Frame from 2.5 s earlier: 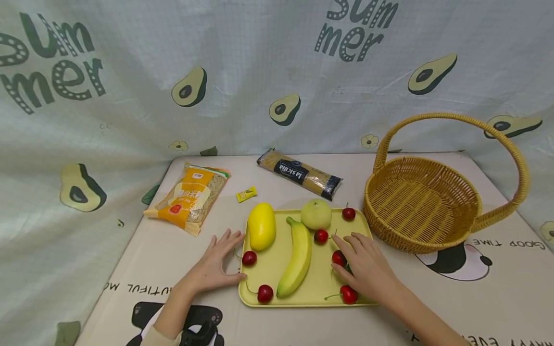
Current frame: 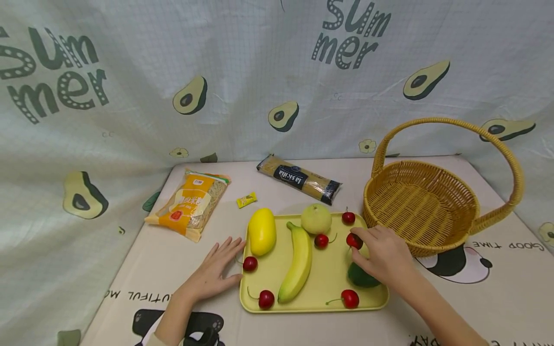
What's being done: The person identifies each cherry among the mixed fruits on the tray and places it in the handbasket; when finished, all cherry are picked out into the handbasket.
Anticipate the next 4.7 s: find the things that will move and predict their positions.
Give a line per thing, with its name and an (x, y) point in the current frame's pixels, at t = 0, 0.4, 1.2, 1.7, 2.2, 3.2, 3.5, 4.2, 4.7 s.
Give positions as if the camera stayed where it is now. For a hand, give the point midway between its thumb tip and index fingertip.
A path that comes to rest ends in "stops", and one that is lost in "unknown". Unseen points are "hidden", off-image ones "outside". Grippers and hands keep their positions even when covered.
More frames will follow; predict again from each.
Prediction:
red cherry: (354, 240) (362, 227) (387, 209) (393, 209) (392, 213) (390, 216) stops
right hand: (350, 240) (358, 228) (384, 211) (391, 210) (389, 215) (385, 217) (388, 210) (379, 204) (354, 211)

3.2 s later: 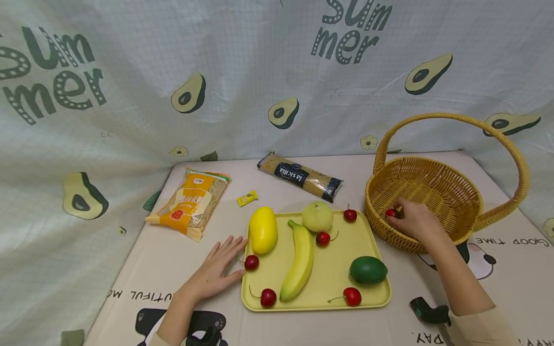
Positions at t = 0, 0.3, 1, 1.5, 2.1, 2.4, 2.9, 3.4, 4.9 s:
right hand: (387, 214) (390, 207) (381, 202) (356, 209) (342, 218) stops

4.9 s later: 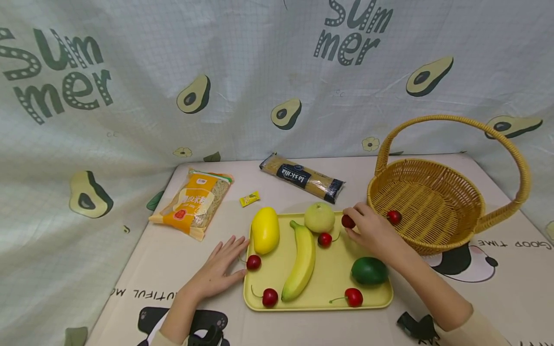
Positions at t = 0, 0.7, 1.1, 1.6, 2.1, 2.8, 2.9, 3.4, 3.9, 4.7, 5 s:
dark red cherry: (348, 221) (367, 206) (384, 200) (397, 202) (408, 210) (406, 215) (406, 215) (404, 218) (406, 219) stops
right hand: (341, 223) (361, 208) (378, 203) (391, 204) (403, 212) (400, 217) (400, 218) (397, 219) (398, 216) (405, 209) (393, 209)

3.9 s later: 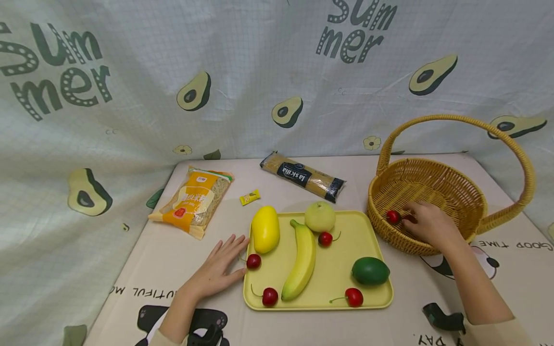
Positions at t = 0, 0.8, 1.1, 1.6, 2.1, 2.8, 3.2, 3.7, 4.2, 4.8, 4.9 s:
red cherry: (325, 239) (325, 239) (325, 239) (325, 239) (325, 239) (324, 240) (324, 240) (328, 248) (329, 254) (336, 245) (339, 243)
right hand: (399, 216) (407, 209) (394, 209) (360, 222) (332, 239) (322, 247) (322, 246) (323, 252) (325, 257) (331, 248) (333, 245)

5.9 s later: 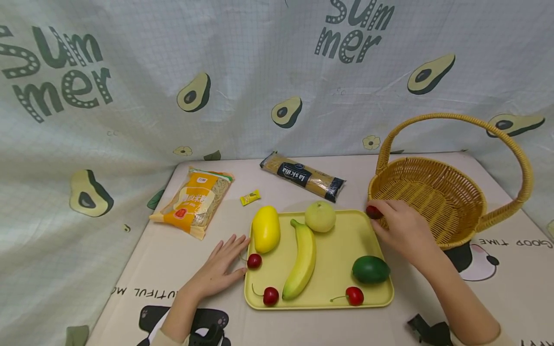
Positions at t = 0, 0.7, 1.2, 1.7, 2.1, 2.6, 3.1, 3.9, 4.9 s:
red cherry: (374, 211) (392, 200) (388, 204) (384, 209) (384, 210) (384, 212) stops
right hand: (367, 214) (385, 203) (380, 205) (376, 212) (375, 213) (376, 213) (377, 205) (349, 211) (285, 285)

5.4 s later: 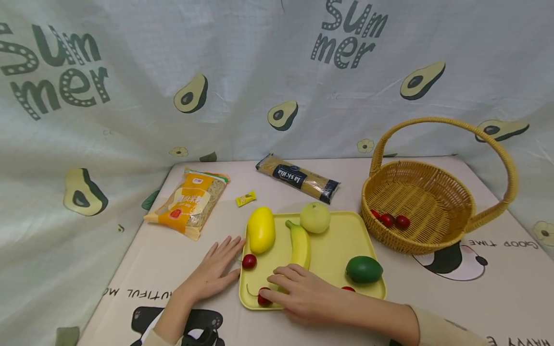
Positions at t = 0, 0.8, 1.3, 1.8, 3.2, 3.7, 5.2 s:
dark red cherry: (265, 297) (264, 299) (266, 300) (267, 300) (295, 280) (313, 255) (383, 220)
right hand: (268, 300) (264, 304) (264, 300) (261, 302) (287, 285) (306, 258) (376, 221)

